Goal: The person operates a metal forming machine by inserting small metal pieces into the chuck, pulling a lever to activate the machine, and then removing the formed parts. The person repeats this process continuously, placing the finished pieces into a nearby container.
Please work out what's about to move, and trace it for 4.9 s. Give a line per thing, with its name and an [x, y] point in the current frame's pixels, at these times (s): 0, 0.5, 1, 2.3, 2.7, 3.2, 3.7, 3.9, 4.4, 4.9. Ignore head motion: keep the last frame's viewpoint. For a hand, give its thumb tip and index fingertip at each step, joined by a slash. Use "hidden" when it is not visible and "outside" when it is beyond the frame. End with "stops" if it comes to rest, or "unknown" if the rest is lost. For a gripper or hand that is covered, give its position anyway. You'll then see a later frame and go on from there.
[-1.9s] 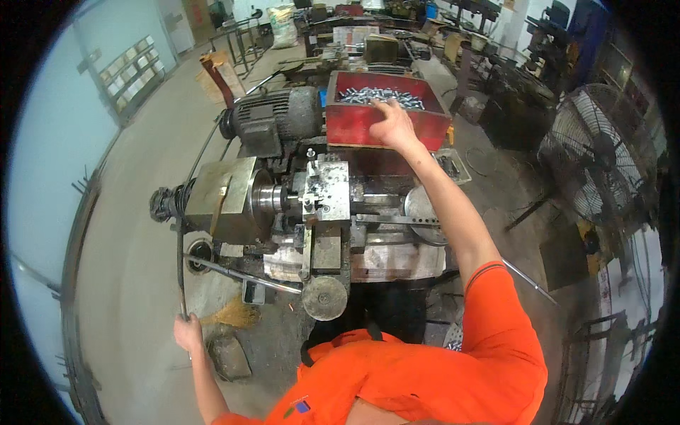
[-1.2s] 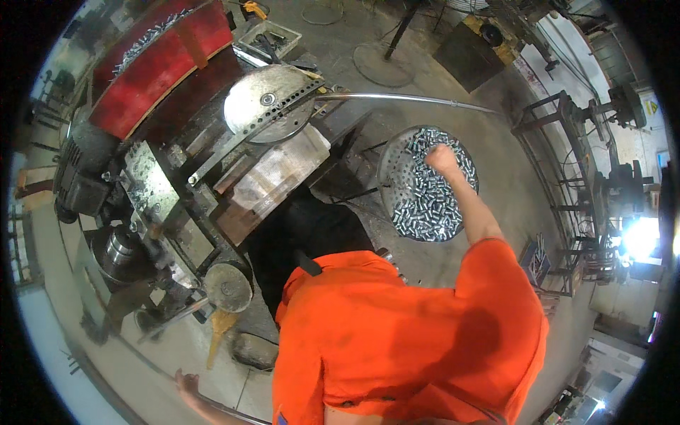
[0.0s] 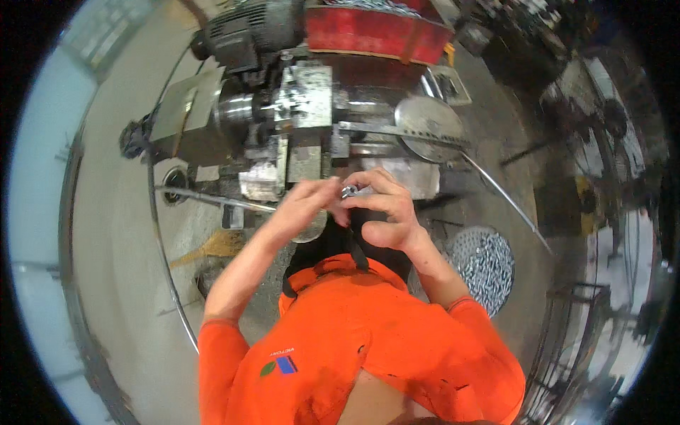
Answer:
long curved steel lever: [159, 244] [159, 244] [159, 244] [130, 238] [143, 251] stops
steel feed lever on large disc: [510, 200] [510, 200] [510, 200] [510, 200] [510, 200] [505, 206] [448, 231] [447, 231] [486, 216] [510, 194]
small metal piece: [348, 192] [320, 194] [270, 107] stops
left hand: [334, 182]/[346, 204] [331, 188]/[324, 209] [148, 250]/[143, 237] [138, 240]/[131, 233] [224, 224]/[220, 218] [182, 197]/[187, 200] [189, 188]/[198, 192] [191, 187]/[199, 193] [190, 189]/[197, 197] [217, 212]/[208, 212]
right hand: [366, 222]/[352, 201] [345, 216]/[330, 204] [280, 117]/[275, 110] [298, 123]/[285, 106] [454, 184]/[452, 168] [511, 222]/[515, 221] [440, 274]/[443, 268] [439, 272]/[441, 266] [495, 247]/[502, 233] [477, 220]/[497, 199]

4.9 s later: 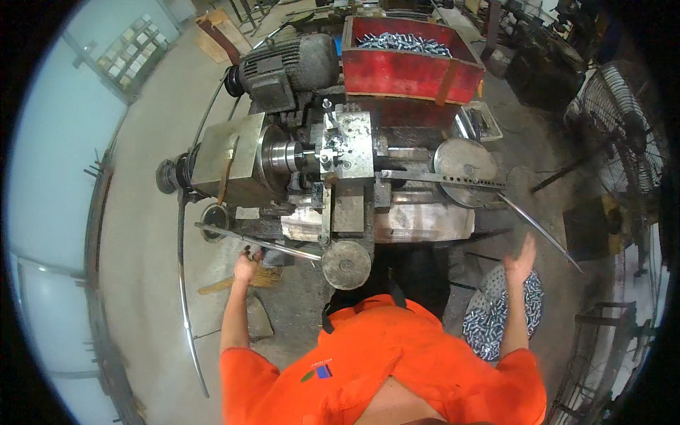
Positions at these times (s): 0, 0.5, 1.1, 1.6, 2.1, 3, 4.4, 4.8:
long curved steel lever: [182, 285] [182, 285] [182, 264] [203, 276] [192, 259] [186, 239] [205, 290] [206, 286]
small metal piece: hidden hidden hidden hidden hidden [488, 296] [319, 149] [319, 149]
left hand: [257, 250]/[247, 249] [275, 261]/[265, 262] [188, 257]/[182, 253] [217, 296]/[209, 302] [200, 267]/[200, 268] [196, 266]/[195, 269] [223, 307]/[218, 308] [224, 308]/[217, 311]
right hand: [510, 256]/[529, 235] [477, 267]/[479, 254] [321, 164]/[315, 152] [317, 165]/[320, 156] [482, 115]/[478, 88] [488, 297]/[495, 294] [316, 160]/[315, 156] [311, 156]/[317, 151]

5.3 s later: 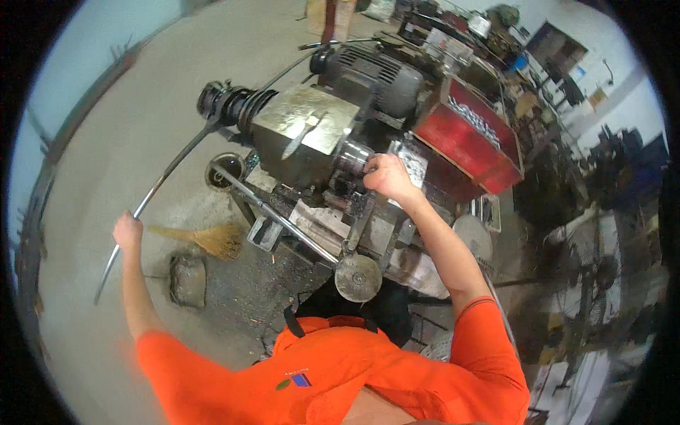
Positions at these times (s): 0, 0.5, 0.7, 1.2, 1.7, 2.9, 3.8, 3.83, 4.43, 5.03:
long curved steel lever: [143, 202] [168, 222] [168, 222] [168, 222] [168, 222] [168, 222] [168, 222] [168, 222] [189, 224] [186, 174]
steel feed lever on large disc: [511, 319] [511, 319] [504, 308] [470, 333] [456, 326] [506, 323] stops
sliding steel tool block: [409, 167] [409, 167] [409, 167] [400, 177] [409, 180] [404, 175] stops
small metal piece: [369, 167] [353, 164] [353, 164] [353, 164] [353, 164] [353, 164] [362, 162] [360, 160] [418, 147] hidden
left hand: [131, 220]/[128, 217] [248, 241]/[244, 235] [242, 232]/[237, 222] [235, 183]/[235, 190] [238, 181]/[236, 186] [266, 231]/[251, 234] [169, 193]/[165, 186] [164, 201]/[159, 199] [190, 248]/[180, 246] [181, 199]/[184, 201]
right hand: [370, 178]/[371, 171] [479, 271]/[481, 252] [494, 304]/[506, 289] [459, 355]/[466, 352] [427, 361]/[428, 354] [418, 337]/[425, 326] [369, 179]/[369, 170] [365, 178]/[367, 170] [423, 158]/[428, 153] [480, 335]/[483, 330]

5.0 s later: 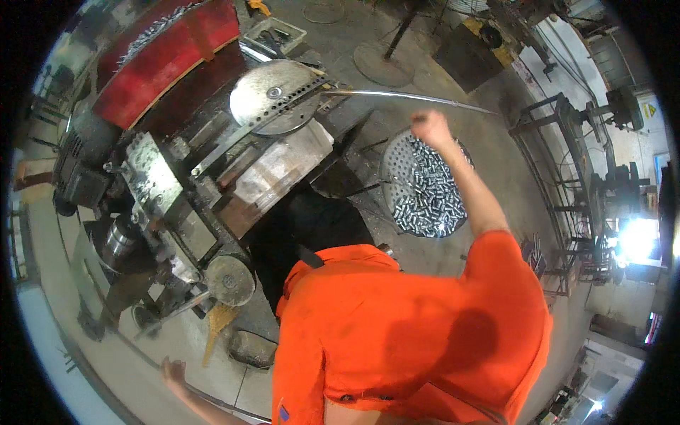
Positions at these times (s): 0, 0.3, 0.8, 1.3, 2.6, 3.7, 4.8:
long curved steel lever: [143, 355] [140, 354] [143, 359] [177, 404] [184, 383] [177, 391] [177, 391]
steel feed lever on large disc: [412, 97] [412, 97] [412, 97] [412, 97] [412, 97] [412, 97] [365, 174]
sliding steel tool block: [155, 174] [155, 174] [155, 174] [155, 174] [155, 174] [155, 174] [137, 191]
small metal piece: hidden [408, 181] [388, 166] [231, 224] [146, 198] [145, 205] [145, 205]
left hand: [164, 361]/[166, 356] [165, 362]/[164, 359] [166, 362]/[153, 356] [207, 246]/[233, 242] [210, 378]/[208, 385] [205, 310]/[199, 307] [150, 312]/[153, 313]
right hand: [413, 128]/[411, 118] [410, 182]/[412, 177] [389, 177]/[383, 168] [242, 258]/[227, 255] [149, 219]/[147, 215] [342, 97]/[332, 84] [395, 208]/[393, 199]

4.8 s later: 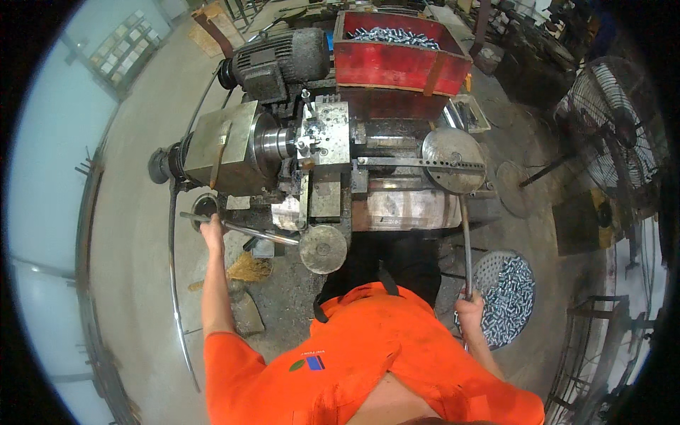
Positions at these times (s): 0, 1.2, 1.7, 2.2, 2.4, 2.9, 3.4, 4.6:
long curved steel lever: [173, 276] [173, 276] [173, 276] [173, 276] [182, 281] [186, 247] [184, 236] [184, 236]
steel feed lever on large disc: [469, 258] [523, 232] stops
small metal piece: [294, 142] [294, 142] [294, 142] [302, 138] [296, 141] [361, 27] hidden hidden
left hand: [215, 212]/[215, 215] [264, 243]/[254, 247] [264, 250]/[255, 249] [163, 256]/[160, 255] [189, 276]/[185, 285] [208, 260]/[197, 251] [274, 215]/[272, 217] [281, 210]/[279, 210]
right hand: [461, 301]/[464, 294] [423, 267]/[425, 250] [423, 262]/[421, 250] [299, 152]/[297, 142] [292, 152]/[293, 146] [360, 84]/[347, 57] [494, 283]/[498, 279] [503, 268]/[502, 267]

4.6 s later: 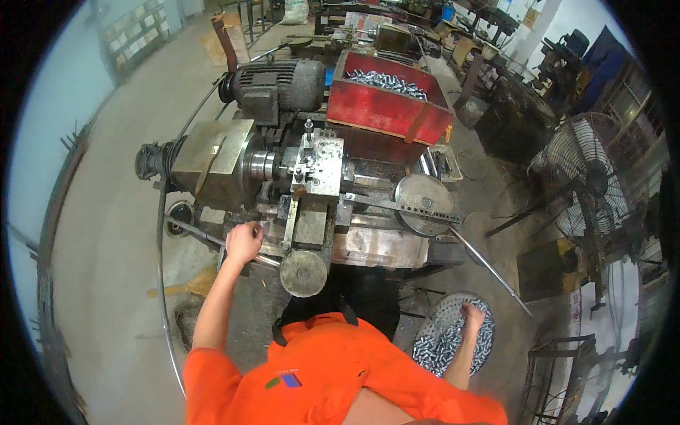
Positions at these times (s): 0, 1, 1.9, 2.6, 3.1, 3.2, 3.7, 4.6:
long curved steel lever: [160, 276] [166, 271] [131, 258] [142, 270] stops
steel feed lever on large disc: [493, 272] [493, 272] [493, 272] [495, 271] [444, 300] [439, 298] [456, 293] [499, 262]
small metal piece: [465, 309] [288, 166] stops
left hand: [265, 230]/[262, 230] [180, 297]/[167, 290] [140, 258]/[133, 251] [208, 250]/[201, 242] [200, 222]/[203, 226] [200, 222]/[203, 225] [198, 223]/[201, 234] [236, 259]/[229, 267]
right hand: [468, 310]/[467, 309] [292, 179]/[294, 175] [330, 184]/[324, 168] [494, 284]/[502, 274] [437, 337]/[439, 331] [430, 337]/[431, 331] [455, 329]/[463, 319] [424, 311]/[428, 302]

